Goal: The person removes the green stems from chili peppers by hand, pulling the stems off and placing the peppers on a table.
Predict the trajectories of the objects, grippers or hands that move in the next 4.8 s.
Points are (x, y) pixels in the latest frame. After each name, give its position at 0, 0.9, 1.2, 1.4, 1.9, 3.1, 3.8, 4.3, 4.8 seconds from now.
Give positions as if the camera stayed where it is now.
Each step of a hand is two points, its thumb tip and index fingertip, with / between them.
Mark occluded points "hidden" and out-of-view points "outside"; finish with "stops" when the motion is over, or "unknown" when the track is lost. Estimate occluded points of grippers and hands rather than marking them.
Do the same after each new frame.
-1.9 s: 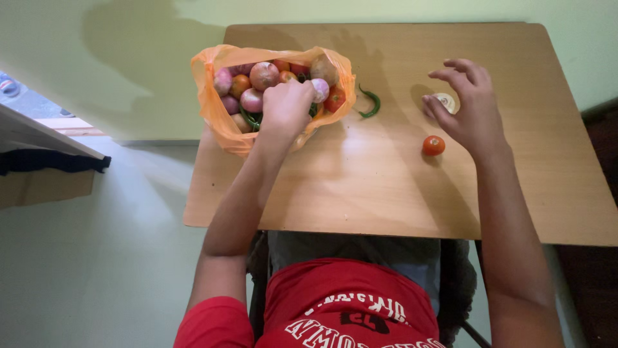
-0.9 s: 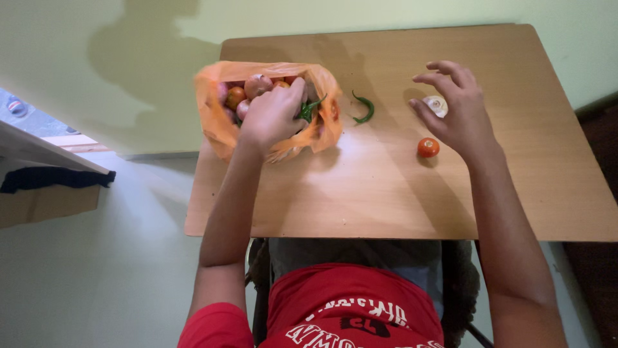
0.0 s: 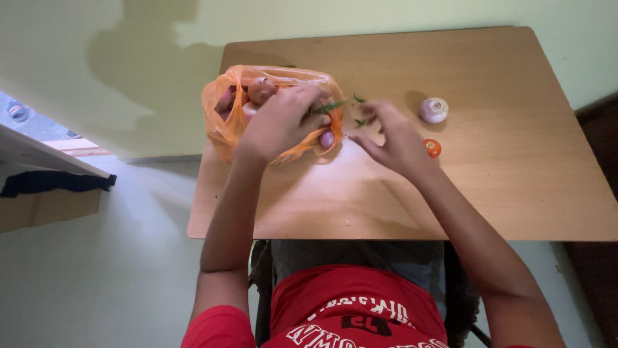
long green chili pepper: (329, 106) (391, 100) (404, 91) (405, 90) (401, 92) (400, 88) (409, 85) (361, 84) (360, 85)
orange plastic bag of vegetables: (271, 113) (271, 113) (269, 114) (270, 115) (265, 106) (257, 113) stops
left hand: (326, 119)/(326, 99) (336, 98)/(319, 102) (351, 141)/(327, 135) (325, 116)/(322, 122) (276, 52)/(279, 60) (359, 128)/(335, 98) (387, 119)/(350, 48) (378, 117)/(387, 104) (384, 121)/(389, 107)
right hand: (350, 139)/(358, 112) (407, 115)/(413, 114) (424, 106)/(429, 100) (426, 104)/(430, 100) (421, 107)/(426, 103) (424, 102)/(426, 97) (412, 108)/(425, 86) (414, 114)/(430, 92) (395, 121)/(406, 118)

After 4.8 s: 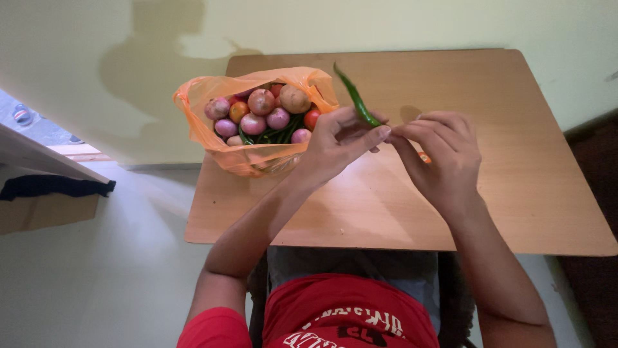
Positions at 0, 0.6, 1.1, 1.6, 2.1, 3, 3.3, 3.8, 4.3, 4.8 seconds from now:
long green chili pepper: (357, 100) (349, 118) (347, 128) (357, 108) (365, 120) (441, 109) (407, 116) (389, 124) (391, 120) (361, 108)
left hand: (380, 133)/(385, 120) (363, 126)/(362, 114) (381, 133)/(381, 121) (355, 118)/(354, 102) (358, 121)/(358, 113) (357, 127)/(358, 115) (367, 136)/(368, 99) (353, 108)/(358, 97) (370, 135)/(376, 98) (361, 118)/(370, 103)
right hand: (391, 133)/(401, 131) (391, 131)/(397, 124) (390, 132)/(399, 135) (397, 128)/(407, 125) (397, 129)/(407, 124) (430, 121)/(431, 110) (411, 130)/(415, 115) (393, 134)/(398, 120) (394, 132)/(399, 120) (386, 133)/(396, 121)

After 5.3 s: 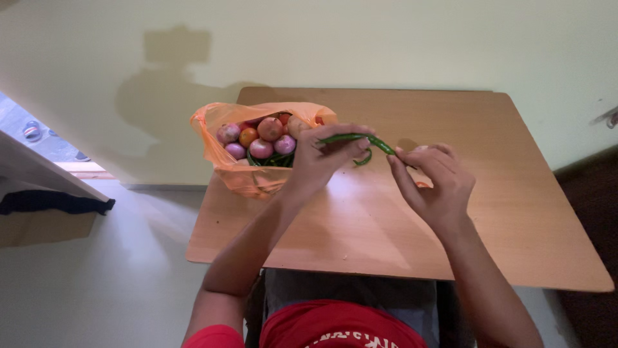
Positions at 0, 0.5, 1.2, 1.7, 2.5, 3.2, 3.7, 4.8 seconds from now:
long green chili pepper: (362, 137) (400, 113) (387, 165) (398, 163) (365, 149) (375, 143) (423, 145) (394, 137)
left hand: (362, 146)/(368, 130) (326, 118)/(331, 103) (391, 182)/(393, 150) (371, 173)/(381, 153) (384, 185)/(384, 154) (357, 148)/(357, 134) (369, 159)/(367, 144) (349, 139)/(332, 135)
right hand: (392, 155)/(399, 154) (419, 144)/(427, 144) (410, 155)/(410, 151) (443, 145)/(431, 148) (405, 161)/(403, 151) (416, 149)/(415, 141) (414, 151)/(420, 138) (407, 160)/(414, 145)

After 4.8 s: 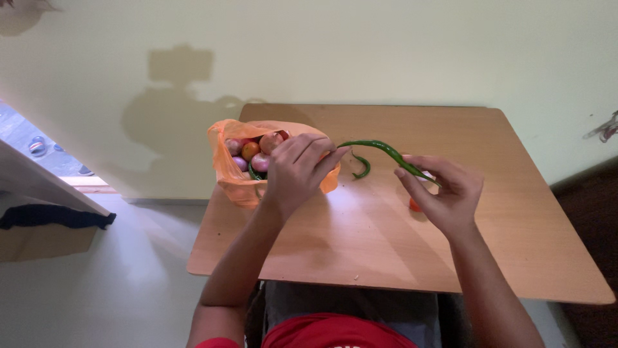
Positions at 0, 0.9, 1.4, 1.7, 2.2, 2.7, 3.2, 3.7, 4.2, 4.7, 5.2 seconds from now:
long green chili pepper: (389, 151) (399, 141) (399, 144) (398, 143) (386, 155) (352, 166) (347, 173) (354, 168) (348, 164) (363, 166) (350, 174)
left hand: (346, 153)/(330, 149) (315, 204)/(314, 178) (308, 205)/(314, 185) (305, 204)/(307, 187) (369, 203)/(369, 164) (365, 175)/(365, 160) (377, 181)/(377, 164) (357, 176)/(361, 167) (379, 182)/(377, 156) (348, 166)/(349, 158) (377, 191)/(377, 155)
right hand: (402, 173)/(408, 158) (415, 164)/(420, 150) (414, 164)/(419, 152) (415, 164)/(420, 151) (401, 171)/(405, 156) (379, 185)/(381, 169) (385, 176)/(390, 168) (393, 174)/(401, 172) (388, 176)/(396, 172) (398, 172)/(407, 167) (391, 178)/(400, 173)

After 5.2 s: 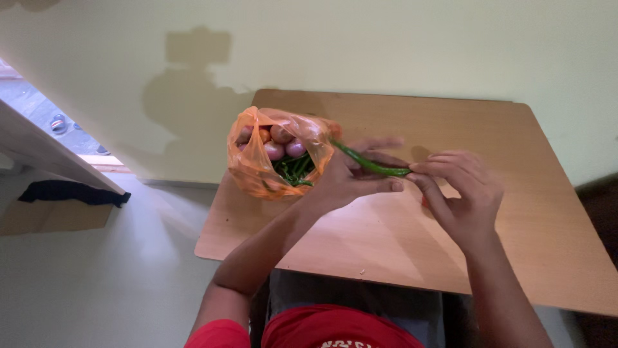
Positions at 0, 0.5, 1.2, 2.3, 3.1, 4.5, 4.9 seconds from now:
long green chili pepper: (368, 164) (383, 164) (360, 159) (354, 149) (334, 156) stops
left hand: (395, 184)/(398, 146) (370, 164)/(367, 165) (383, 167)/(387, 156) (359, 159)/(359, 147) (372, 161)/(378, 148) stops
right hand: (411, 172)/(422, 166) (426, 169)/(433, 163) (403, 169)/(409, 170) (396, 157)/(405, 159) (379, 164)/(386, 164) stops

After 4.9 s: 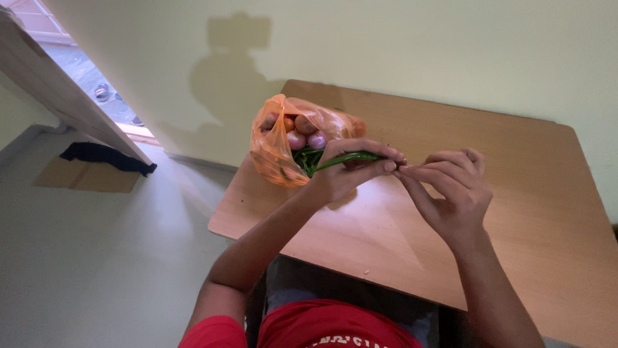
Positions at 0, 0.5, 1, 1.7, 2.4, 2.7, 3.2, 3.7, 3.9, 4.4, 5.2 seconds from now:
long green chili pepper: (351, 157) (358, 159) (381, 142) (371, 150) (394, 140) (378, 151) (375, 152) (381, 145) (388, 139) (402, 129) (399, 140)
left hand: (389, 168)/(396, 157) (394, 176)/(400, 161) (372, 157)/(374, 144) (394, 170)/(398, 155) (359, 137)/(357, 113) (392, 169)/(397, 140) (354, 144)/(358, 135) (347, 132)/(351, 121) (348, 133)/(352, 119) (352, 139)/(356, 127) (356, 146)/(362, 136)
right hand: (398, 170)/(407, 170) (403, 168)/(410, 170) (418, 161)/(427, 161) (410, 165)/(416, 160) (432, 155)/(438, 156) (422, 162)/(428, 163) (420, 161)/(425, 165) (424, 164)/(429, 161) (430, 165)/(433, 162) (437, 161)/(445, 160) (429, 162)/(433, 155)

